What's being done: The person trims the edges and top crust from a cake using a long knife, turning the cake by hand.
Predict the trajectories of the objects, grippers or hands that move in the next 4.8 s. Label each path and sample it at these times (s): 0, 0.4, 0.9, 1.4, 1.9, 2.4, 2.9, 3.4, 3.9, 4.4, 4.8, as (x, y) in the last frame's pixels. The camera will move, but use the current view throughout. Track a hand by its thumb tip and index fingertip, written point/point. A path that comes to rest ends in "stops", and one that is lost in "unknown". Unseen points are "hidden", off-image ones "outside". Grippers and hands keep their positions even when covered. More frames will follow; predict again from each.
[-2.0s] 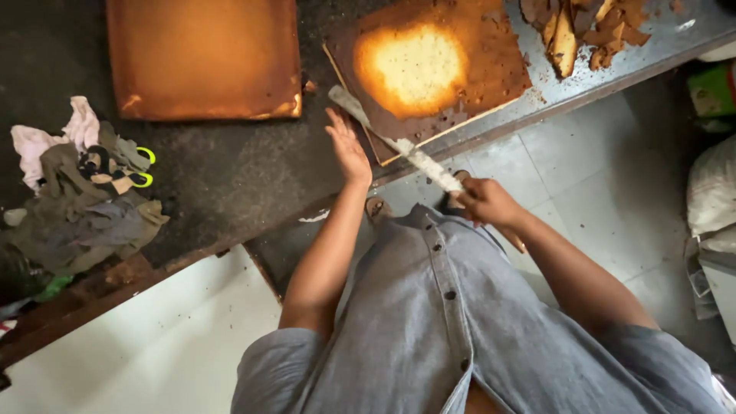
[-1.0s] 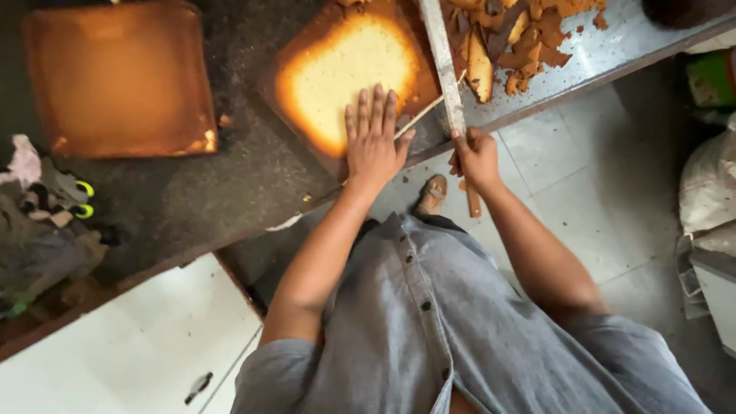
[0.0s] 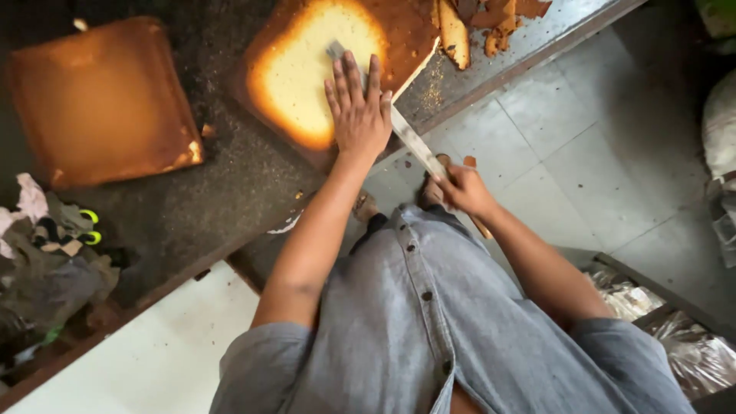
long knife with wooden handle: (412, 141) (432, 85) (377, 106) (438, 73) (369, 118) (425, 97) (363, 131) (410, 116) (362, 139) (347, 146) (377, 104)
left hand: (387, 95)/(372, 57) (395, 101)/(383, 63) (394, 102)/(383, 63) (372, 100)/(349, 67) (377, 108)/(361, 72) (338, 93)/(309, 60) (368, 125)/(345, 92) (311, 83)/(277, 55) (322, 142)/(323, 119) (320, 139)/(316, 123) (280, 128)/(279, 110)
right hand: (436, 176)/(441, 186) (447, 125)/(457, 137) (414, 148)/(430, 158) (448, 112)/(454, 126) (399, 154)/(412, 160) (441, 139)/(445, 155) (402, 167)/(419, 176) (426, 151)/(437, 167) (394, 178)/(411, 189) (374, 183)/(389, 190) (382, 127)/(389, 143)

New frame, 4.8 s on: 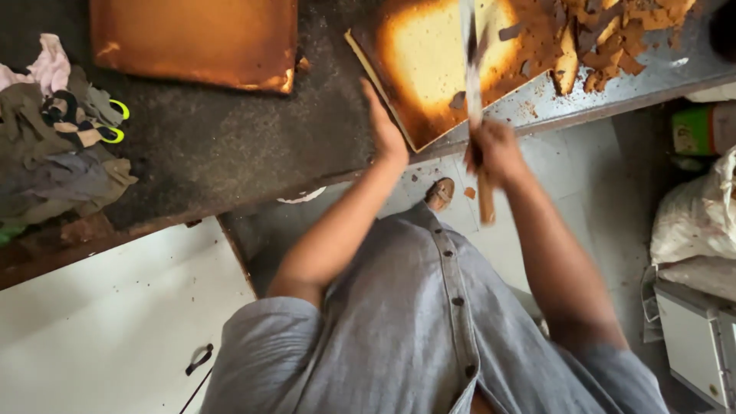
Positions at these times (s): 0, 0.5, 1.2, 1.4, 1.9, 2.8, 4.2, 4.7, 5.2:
square cake with pale yellow centre: (449, 52) (449, 52) (449, 52) (449, 52) (449, 52) (449, 52) (435, 50) (411, 56) (419, 53)
long knife with wooden handle: (475, 101) (421, 125) (406, 139) (408, 135) (415, 103) (403, 125) (433, 79) (484, 55) (467, 86)
left hand: (369, 97)/(365, 82) (358, 76)/(363, 58) (357, 72)/(345, 62) (355, 70)/(345, 58) (319, 42)/(331, 26) (320, 44)/(331, 25) (394, 80)/(357, 42) (419, 127)/(419, 100) (419, 116)/(421, 104)
right hand: (473, 124)/(472, 142) (431, 158)/(443, 178) (420, 173)/(429, 186) (425, 165)/(431, 182) (420, 131)/(424, 142) (400, 131)/(402, 144) (450, 115)/(446, 119) (495, 83)/(496, 78) (503, 122)/(509, 119)

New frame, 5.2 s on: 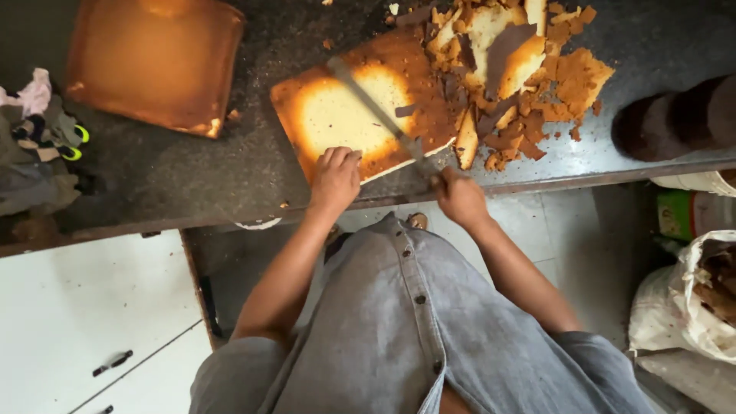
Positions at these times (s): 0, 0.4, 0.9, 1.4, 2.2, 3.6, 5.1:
square cake with pale yellow centre: (360, 112) (370, 117) (370, 117) (370, 117) (370, 117) (356, 148) (341, 151)
long knife with wooden handle: (408, 144) (484, 119) (453, 133) (459, 139) (459, 121) (443, 163) (446, 173)
left hand: (357, 165)/(359, 155) (377, 146)/(376, 142) (441, 125)/(425, 89) (443, 129)/(428, 92) (442, 133)/(426, 96) (405, 202)/(421, 172) (405, 204)/(401, 163)
right hand: (437, 180)/(444, 178) (492, 166)/(494, 166) (466, 186)/(470, 157) (476, 191)/(478, 163) (465, 135)/(463, 113) (444, 220)/(449, 210) (461, 216)/(462, 191)

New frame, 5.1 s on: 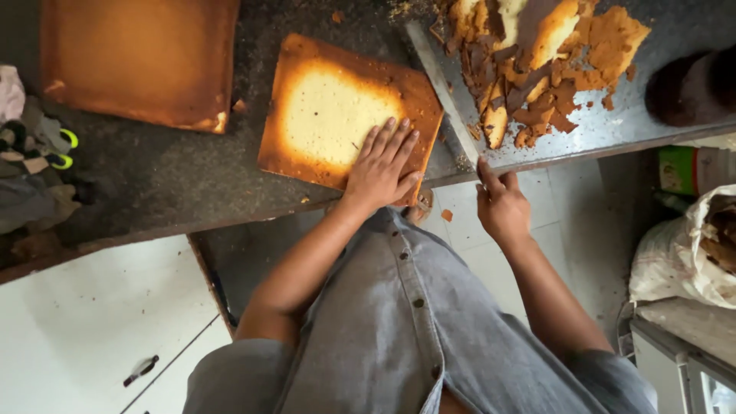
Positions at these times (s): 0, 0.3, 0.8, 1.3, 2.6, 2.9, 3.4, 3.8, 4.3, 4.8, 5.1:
square cake with pale yellow centre: (348, 118) (353, 118) (343, 95) (344, 62) (329, 49) stops
long knife with wooden handle: (462, 136) (470, 74) (448, 90) (443, 94) (435, 93) (435, 124) (429, 115) (431, 129) (424, 124) (428, 117) (425, 148)
left hand: (421, 172)/(414, 128) (417, 172)/(408, 129) (284, 99)/(241, 90) (397, 86)/(373, 44) (391, 90)/(373, 51) (390, 91)/(372, 52) (392, 92)/(373, 52) (390, 89)/(365, 47) (398, 109)/(379, 68) (397, 112)/(377, 71) (397, 119)/(380, 77)
right hand: (479, 181)/(479, 154) (475, 113)/(476, 93) (465, 132)/(473, 102) (449, 135)/(455, 111) (443, 135)/(447, 114) (444, 163)/(446, 142) (439, 155)/(442, 134) (442, 171)/(447, 151) (437, 164)/(439, 143) (440, 165)/(445, 145) (437, 191)/(439, 170)

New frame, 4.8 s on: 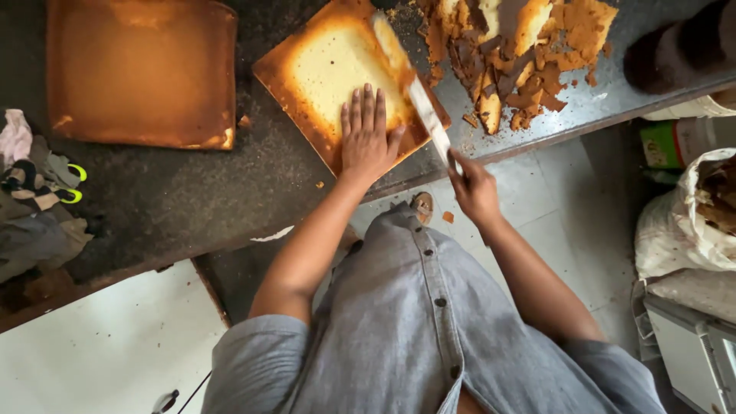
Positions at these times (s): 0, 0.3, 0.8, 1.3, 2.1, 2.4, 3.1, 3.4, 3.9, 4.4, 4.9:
long knife with wooden handle: (432, 127) (433, 156) (426, 162) (420, 151) (421, 153) (386, 131) (410, 160) (385, 147) (396, 144) (472, 67) (492, 40)
left hand: (402, 125)/(378, 89) (402, 132)/(382, 94) (402, 133)/(382, 99) (400, 146)/(381, 112) (403, 152)/(382, 119) (400, 152)/(381, 118) (393, 150)/(365, 119) (393, 153)/(368, 120) (363, 136)/(328, 111) (416, 108)/(373, 83) (339, 149)/(310, 139)
right hand: (450, 171)/(453, 151) (450, 196)/(450, 176) (448, 201)/(447, 180) (444, 197)/(441, 175) (449, 196)/(445, 176) (418, 171)/(411, 150) (442, 197)/(436, 177) (418, 180)/(409, 160) (433, 175)/(427, 157) (492, 117)/(494, 93) (376, 157)/(365, 121)

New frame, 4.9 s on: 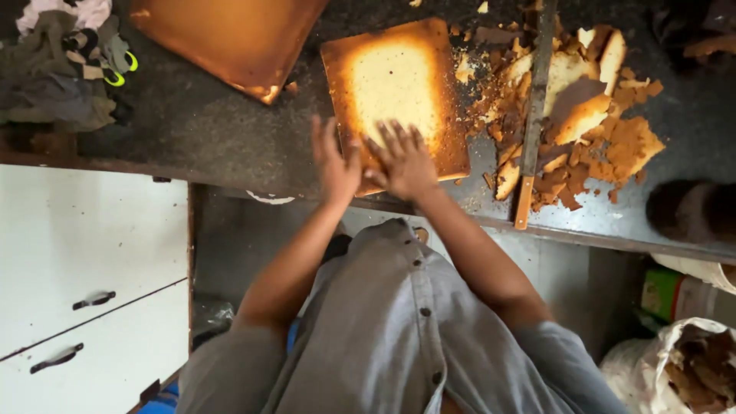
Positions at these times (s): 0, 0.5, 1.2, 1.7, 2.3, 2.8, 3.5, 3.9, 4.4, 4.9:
square cake with pale yellow centre: (394, 106) (394, 106) (394, 106) (394, 106) (394, 111) (316, 123) (330, 139) (339, 117) (335, 98) (354, 80)
long knife with wooden handle: (536, 113) (536, 113) (536, 113) (536, 113) (536, 113) (536, 113) (536, 113) (507, 121) (455, 124) (443, 126)
left hand: (354, 141)/(332, 119) (212, 86)/(207, 87) outside (283, 76)/(290, 65) (327, 159)/(304, 132) (246, 185)/(224, 182) (270, 132)/(248, 99) (293, 114)/(259, 69) (398, 124)/(387, 77) (419, 111)/(408, 63)
right hand: (384, 164)/(389, 129) (382, 131)/(393, 95) (419, 14)/outside (456, 75)/(486, 64) (447, 122)/(466, 96) (394, 145)/(432, 115) (455, 159)/(480, 148) (499, 178)/(519, 168) (445, 175)/(440, 183) (435, 169)/(429, 182)

